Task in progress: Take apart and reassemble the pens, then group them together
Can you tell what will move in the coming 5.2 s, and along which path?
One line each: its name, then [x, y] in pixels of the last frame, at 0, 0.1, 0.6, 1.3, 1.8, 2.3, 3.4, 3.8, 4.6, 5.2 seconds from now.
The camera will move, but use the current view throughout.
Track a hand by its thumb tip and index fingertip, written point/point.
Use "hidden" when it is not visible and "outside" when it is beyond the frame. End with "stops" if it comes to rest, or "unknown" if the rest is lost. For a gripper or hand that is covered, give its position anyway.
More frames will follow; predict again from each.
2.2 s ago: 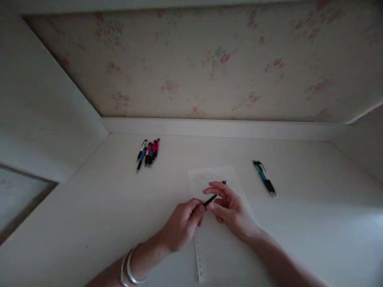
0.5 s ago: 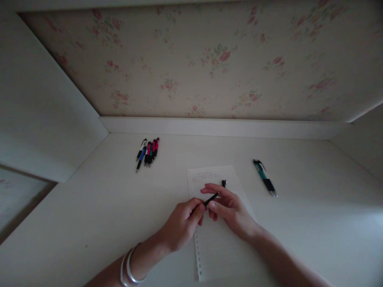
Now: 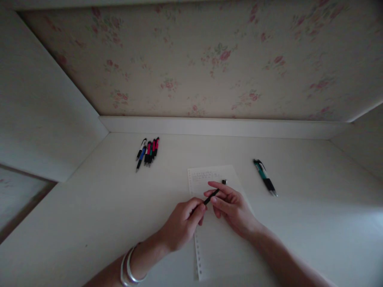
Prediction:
black pen plunger tube: [212, 195] [213, 194] [220, 188] [230, 180] [214, 185] [218, 189] stops
thin ink refill: hidden hidden [208, 200] [209, 197] [207, 197] [207, 194] [203, 190] [204, 191] [223, 177] [206, 183]
left hand: [206, 204]/[205, 220] [206, 205]/[207, 216] [206, 205]/[207, 213] [205, 204]/[207, 211] [205, 204]/[206, 211] [203, 202]/[205, 208] [200, 198]/[202, 205] [201, 200]/[203, 206] [204, 201]/[207, 206] [202, 201]/[204, 208]
right hand: [212, 198]/[208, 184] [213, 197]/[209, 184] [221, 187]/[219, 181] [231, 179]/[227, 176] [214, 192]/[212, 193] [218, 191]/[215, 190] [212, 193]/[207, 192] [211, 192]/[208, 194] [226, 185]/[219, 174] [207, 195]/[202, 191]

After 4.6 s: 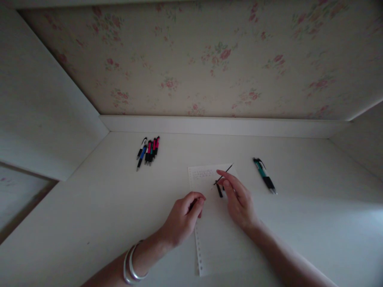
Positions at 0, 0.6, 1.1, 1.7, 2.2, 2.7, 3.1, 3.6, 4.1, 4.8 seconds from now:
purple pen barrel with black grip: [191, 206] [191, 205] [193, 210] [195, 216] [207, 196] [210, 191] [215, 180] [209, 182] [203, 185] [189, 197]
thin ink refill: [223, 175] [206, 181] [207, 186] stops
left hand: [204, 199]/[207, 204] [203, 198]/[205, 206] [198, 192]/[202, 193] [201, 196]/[203, 198] [200, 190]/[201, 194] [199, 190]/[199, 191] [199, 192]/[205, 192] [199, 196]/[206, 192] [191, 183]/[194, 183] [189, 181]/[190, 180]
right hand: [226, 183]/[219, 172] [207, 193]/[202, 189] [205, 213]/[195, 209] [197, 219]/[193, 219] [212, 202]/[206, 196] [219, 196]/[214, 186] [218, 191]/[216, 180] [211, 193]/[208, 184] [206, 200]/[201, 189] [230, 183]/[224, 181]

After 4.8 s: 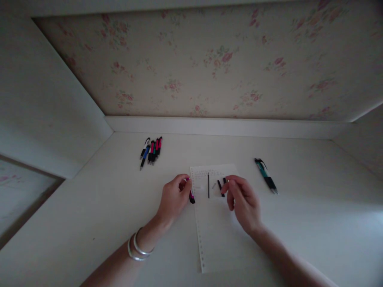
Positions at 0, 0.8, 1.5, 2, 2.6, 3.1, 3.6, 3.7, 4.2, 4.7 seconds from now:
left hand: [191, 180]/[192, 179] [192, 182]/[193, 182] [186, 178]/[186, 181] [187, 178]/[187, 182] [201, 197]/[205, 186] [206, 203]/[210, 194] [203, 198]/[208, 190] [200, 195]/[204, 186] [201, 195]/[206, 187] [205, 195]/[205, 195]
right hand: [231, 183]/[226, 180] [235, 172]/[231, 173] [235, 172]/[231, 173] [234, 173]/[230, 174] [231, 174]/[227, 175] [229, 175]/[225, 176] [228, 178]/[224, 178] [224, 181]/[220, 181] [207, 177]/[211, 182] [208, 180]/[209, 185]

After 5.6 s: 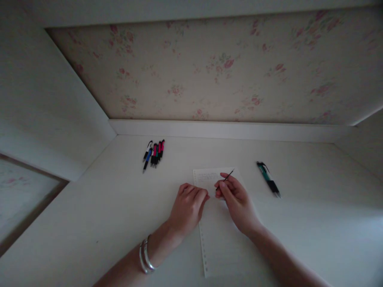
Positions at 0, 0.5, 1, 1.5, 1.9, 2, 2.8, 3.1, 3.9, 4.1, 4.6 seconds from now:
purple pen barrel with black grip: [188, 194] [188, 194] [188, 194] [188, 194] [188, 194] [189, 194] [194, 190] [195, 189] [201, 196] [202, 197] [200, 200]
thin ink refill: [225, 179] [227, 183] [225, 187] [228, 195] [227, 193] [228, 192] [233, 187] [233, 186] [225, 190] [224, 194] [220, 200]
left hand: [208, 197]/[208, 200] [204, 196]/[208, 194] [204, 197]/[205, 193] [204, 196]/[201, 196] [204, 197]/[201, 197] [197, 191]/[198, 191] [193, 191]/[196, 181] [194, 192]/[199, 189] [207, 199]/[207, 197] [208, 201]/[208, 196] [204, 202]/[207, 192]
right hand: [222, 182]/[221, 178] [222, 184]/[220, 187] [213, 191]/[212, 192] [210, 197]/[205, 199] [211, 197]/[206, 203] [213, 194]/[208, 201] [218, 188]/[213, 188] [219, 188]/[214, 188] [211, 195]/[209, 201] [209, 197]/[205, 200] [206, 201]/[196, 202]

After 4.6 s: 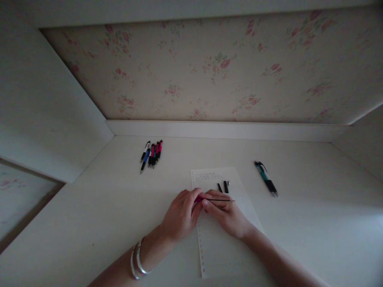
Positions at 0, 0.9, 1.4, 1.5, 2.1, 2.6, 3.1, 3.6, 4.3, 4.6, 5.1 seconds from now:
thin ink refill: [217, 200] [211, 196] [208, 198] [208, 198] [213, 199] [205, 196] [204, 196] [205, 196] stops
white and black pen clip: [228, 183] [228, 183] [228, 183] [228, 183] [228, 183] [228, 183] [228, 183] [228, 183] [227, 173] stops
left hand: [202, 202]/[204, 192] [206, 204]/[206, 199] [208, 208]/[207, 201] [208, 209]/[207, 201] [208, 211]/[212, 201] [200, 202]/[203, 203] [198, 200]/[202, 200] [200, 200]/[202, 201] stops
right hand: [203, 201]/[193, 203] [207, 198]/[203, 203] [204, 200]/[206, 213] [205, 200]/[207, 215] [205, 203]/[205, 211] [208, 199]/[205, 205] [214, 189]/[208, 183] [224, 192]/[211, 185] [222, 190]/[212, 187] [221, 187]/[214, 180] [226, 193]/[212, 186]

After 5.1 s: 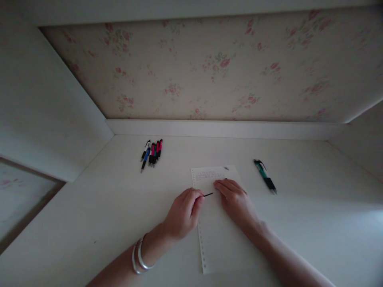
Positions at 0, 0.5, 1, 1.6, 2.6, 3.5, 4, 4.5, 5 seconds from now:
black pen plunger tube: hidden hidden hidden hidden hidden hidden [219, 183] [222, 184] [231, 179]
right hand: [226, 191]/[212, 185] [218, 188]/[212, 188] [215, 187]/[212, 183] [218, 189]/[215, 184] [215, 189]/[213, 185] [221, 184]/[219, 185] [216, 185]/[214, 179] [226, 177]/[221, 175] [226, 180]/[224, 178]

